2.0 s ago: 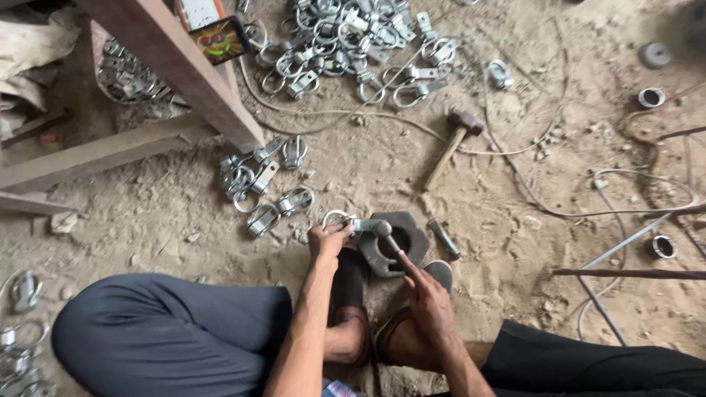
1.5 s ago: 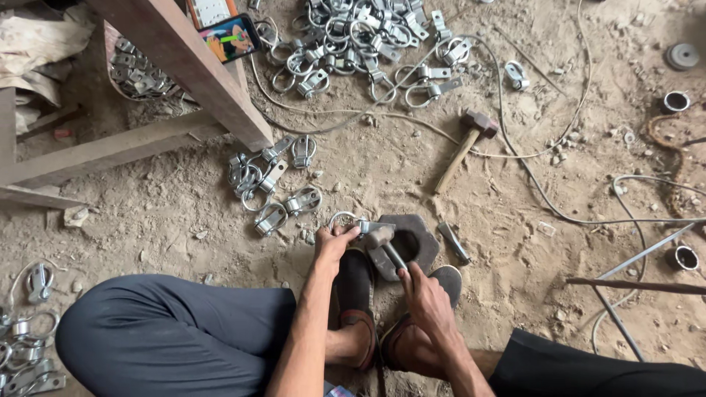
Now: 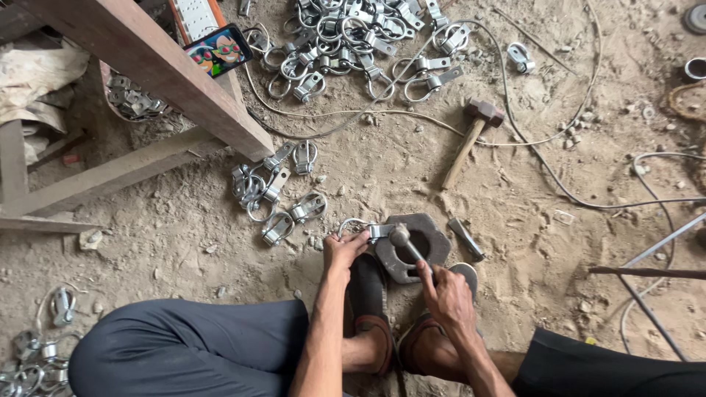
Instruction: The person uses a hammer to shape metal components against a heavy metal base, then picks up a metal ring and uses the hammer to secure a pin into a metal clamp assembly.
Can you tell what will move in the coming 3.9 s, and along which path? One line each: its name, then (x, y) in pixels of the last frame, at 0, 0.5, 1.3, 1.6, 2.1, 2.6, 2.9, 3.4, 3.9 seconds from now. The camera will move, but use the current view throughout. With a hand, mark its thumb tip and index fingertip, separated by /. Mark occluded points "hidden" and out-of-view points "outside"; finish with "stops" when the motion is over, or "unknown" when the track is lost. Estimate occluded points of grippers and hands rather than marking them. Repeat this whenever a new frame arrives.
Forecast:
small metal-handled ball-peen hammer: (414, 253) (418, 257) (414, 260) (416, 252) (417, 256) (420, 255) (430, 246) (416, 247) (416, 248)
left hand: (365, 233)/(345, 234) (369, 231)/(360, 234) (366, 231)/(357, 232) (367, 233)/(354, 232) (364, 234)/(351, 234) (365, 232)/(351, 236) (369, 233)/(361, 232) (367, 235)/(349, 238) (370, 232)/(354, 237)
right hand: (420, 263)/(428, 290) (424, 268)/(432, 291) (418, 270)/(429, 285) (422, 263)/(426, 279) (419, 267)/(426, 288) (422, 267)/(433, 289) (435, 258)/(437, 289) (420, 259)/(432, 273) (421, 258)/(425, 277)

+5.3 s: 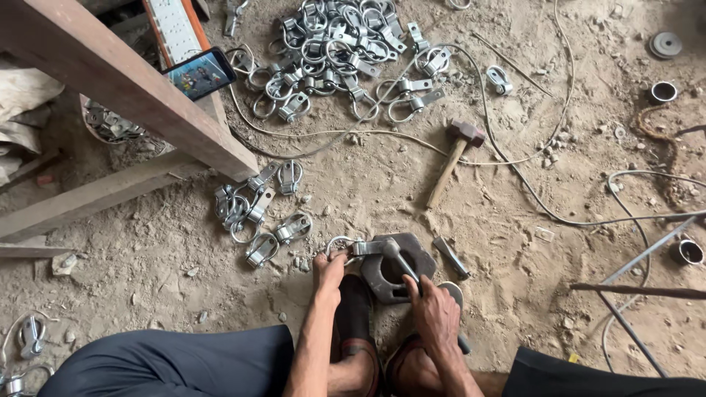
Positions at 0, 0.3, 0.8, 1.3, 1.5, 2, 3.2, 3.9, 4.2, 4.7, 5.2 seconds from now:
left hand: (345, 257)/(343, 257) (351, 248)/(336, 259) (353, 250)/(337, 258) (354, 253)/(339, 260) (354, 251)/(338, 260) (344, 237)/(348, 246) (353, 247)/(342, 262) (346, 238)/(343, 247) (341, 238)/(351, 246) (343, 235)/(349, 242) (309, 157)/(278, 137)
right hand: (408, 279)/(423, 294) (410, 277)/(424, 297) (409, 281)/(424, 299) (410, 280)/(423, 293) (409, 280)/(424, 295) (407, 284)/(422, 300) (407, 282)/(420, 288) (408, 282)/(419, 295) (407, 284)/(415, 282) (404, 287)/(409, 259) (405, 291)/(408, 262)

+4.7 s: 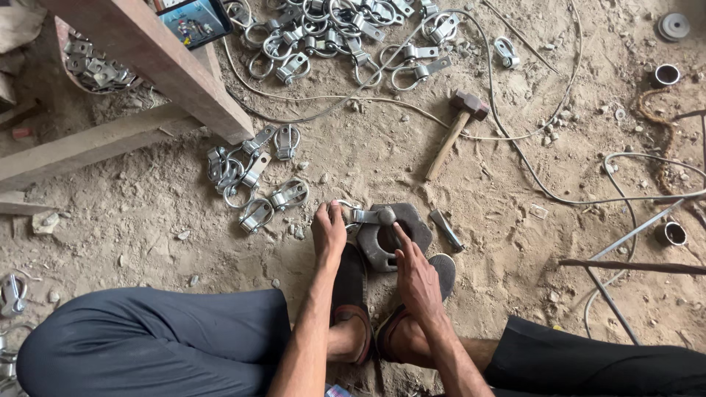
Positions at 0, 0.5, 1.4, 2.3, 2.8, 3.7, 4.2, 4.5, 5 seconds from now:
left hand: (333, 202)/(339, 210) (299, 120)/(266, 96) (236, 57)/(191, 34) (335, 171)/(336, 177) (363, 233)/(365, 211) (364, 242)/(368, 208) (365, 232)/(365, 203) (360, 231)/(343, 200) (344, 205)/(340, 206)
right hand: (396, 253)/(401, 224) (397, 256)/(400, 228) (399, 250)/(402, 223) (394, 256)/(396, 228) (405, 262)/(406, 234) (401, 259)/(398, 235) (402, 260)/(399, 233) (404, 260)/(400, 232) (409, 258)/(408, 231)

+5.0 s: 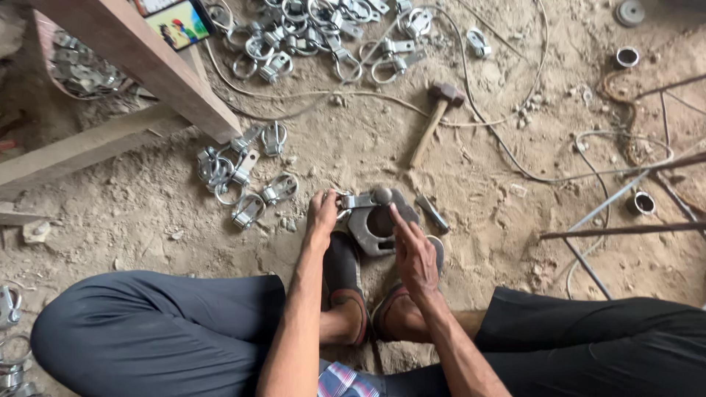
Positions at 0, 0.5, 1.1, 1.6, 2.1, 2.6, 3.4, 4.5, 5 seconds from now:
small metal-handled ball-peen hammer: (394, 214) (403, 211) (395, 209) (388, 214) (406, 202) (391, 204) (394, 204) (393, 212) (385, 212)
metal clamp with ring: (349, 202) (348, 205) (344, 203) (345, 203) (354, 188) (354, 199) (350, 196) (345, 198) (351, 193)
left hand: (331, 189)/(327, 192) (328, 192)/(330, 196) (324, 194)/(328, 199) (331, 193)/(337, 205) (347, 182)/(343, 205) (357, 206)/(350, 209) (336, 188)/(340, 184) (326, 188)/(330, 186) (344, 189)/(338, 173)

